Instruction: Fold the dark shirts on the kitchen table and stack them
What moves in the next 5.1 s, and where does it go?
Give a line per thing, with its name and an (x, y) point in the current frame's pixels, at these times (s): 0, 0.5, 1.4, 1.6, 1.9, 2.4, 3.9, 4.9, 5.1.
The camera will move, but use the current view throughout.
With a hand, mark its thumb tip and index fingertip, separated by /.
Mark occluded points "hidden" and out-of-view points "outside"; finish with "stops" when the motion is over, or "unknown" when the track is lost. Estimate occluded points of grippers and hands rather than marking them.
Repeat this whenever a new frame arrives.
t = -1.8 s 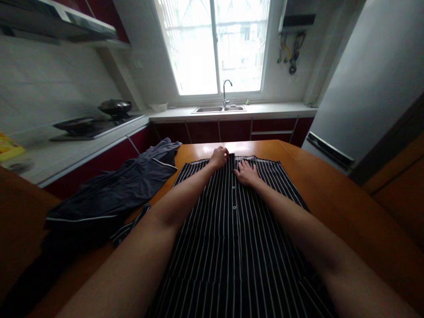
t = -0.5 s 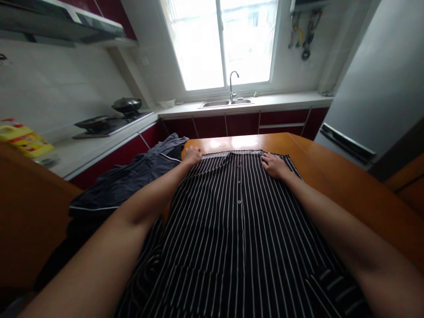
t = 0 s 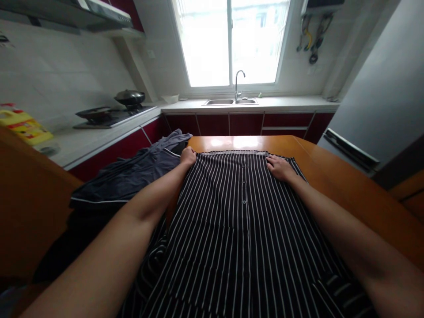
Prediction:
black shirt with white stripes: (245, 230) (244, 229) (243, 235) (250, 226) (249, 223) (248, 220) (250, 233) (247, 238) (243, 238)
left hand: (198, 152)/(197, 150) (226, 162)/(225, 156) (200, 153)/(198, 150) (201, 147)/(199, 143) (240, 159)/(240, 152) (224, 153)/(221, 148) (228, 285)/(241, 267) (232, 289)/(244, 261) (233, 293)/(243, 257)

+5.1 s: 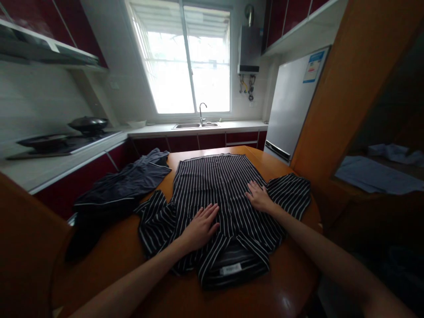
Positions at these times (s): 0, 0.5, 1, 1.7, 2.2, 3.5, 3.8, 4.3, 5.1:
left hand: (218, 225)/(221, 208) (201, 209)/(205, 201) (163, 197)/(158, 191) (119, 211)/(118, 200) (128, 212)/(128, 207) (201, 279)/(223, 255) (211, 310)/(228, 274) (158, 270)/(171, 265) (185, 221)/(178, 211)
right hand: (246, 193)/(247, 185) (251, 191)/(254, 184) (249, 193)/(251, 188) (249, 195)/(251, 186) (249, 196)/(251, 189) (270, 264)/(252, 253) (275, 268)/(256, 263) (276, 273)/(258, 268) (279, 283)/(263, 276)

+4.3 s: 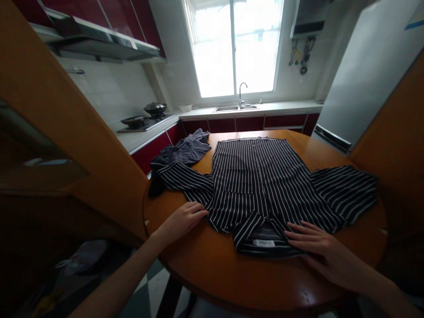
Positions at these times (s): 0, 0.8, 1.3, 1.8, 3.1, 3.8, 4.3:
left hand: (200, 217)/(209, 216) (220, 189)/(215, 180) (254, 199)/(253, 186) (253, 200)/(252, 186) (255, 207)/(259, 195) (238, 206)/(243, 196) (235, 199)/(241, 190)
right hand: (304, 255)/(284, 244) (306, 264)/(289, 252) (259, 187)/(256, 176) (283, 176)/(290, 170) (296, 210)/(292, 195) (241, 264)/(229, 235) (252, 260)/(233, 245)

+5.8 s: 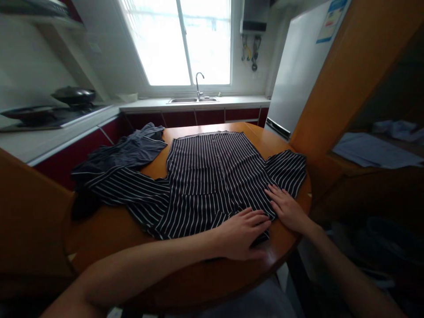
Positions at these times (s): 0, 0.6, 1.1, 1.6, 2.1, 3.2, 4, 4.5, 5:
left hand: (269, 260)/(275, 225) (267, 223)/(277, 207) (257, 189)/(261, 192) (241, 165)/(245, 158) (249, 151)/(252, 147) (243, 154)/(243, 150) (240, 171)/(240, 164) stops
right hand: (271, 202)/(263, 191) (280, 197)/(270, 186) (255, 168)/(254, 160) (245, 178)/(246, 168) (244, 178)/(245, 168) (243, 178)/(245, 168) (258, 165)/(257, 160) (303, 164)/(304, 169) (301, 165)/(302, 167)

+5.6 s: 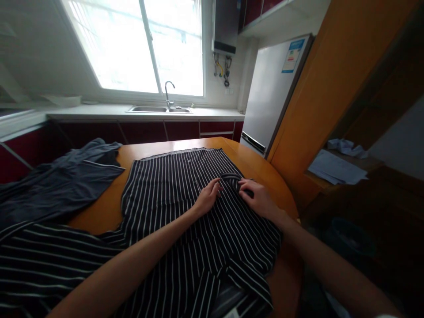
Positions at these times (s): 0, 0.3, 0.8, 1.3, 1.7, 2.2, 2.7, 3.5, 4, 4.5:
left hand: (218, 183)/(222, 179) (220, 189)/(221, 180) (217, 197)/(221, 179) (210, 196)/(214, 190) (201, 210)/(214, 186) (231, 221)/(230, 221) (214, 215)/(216, 216) (193, 202)/(198, 205) (229, 206)/(232, 193) unknown
right hand: (242, 191)/(239, 191) (253, 168)/(250, 171) (249, 179)/(245, 182) (248, 180)/(246, 185) (245, 186)/(247, 186) (245, 186)/(246, 185) (245, 186)/(246, 185) (245, 185)/(246, 185) (243, 182)/(241, 176) (240, 207)/(237, 192)

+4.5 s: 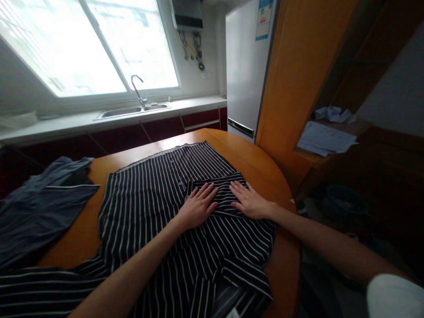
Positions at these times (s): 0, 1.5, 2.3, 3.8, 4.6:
right hand: (231, 201)/(226, 185) (231, 197)/(227, 182) (231, 196)/(227, 182) (246, 187)/(243, 171) (223, 184)/(221, 174)

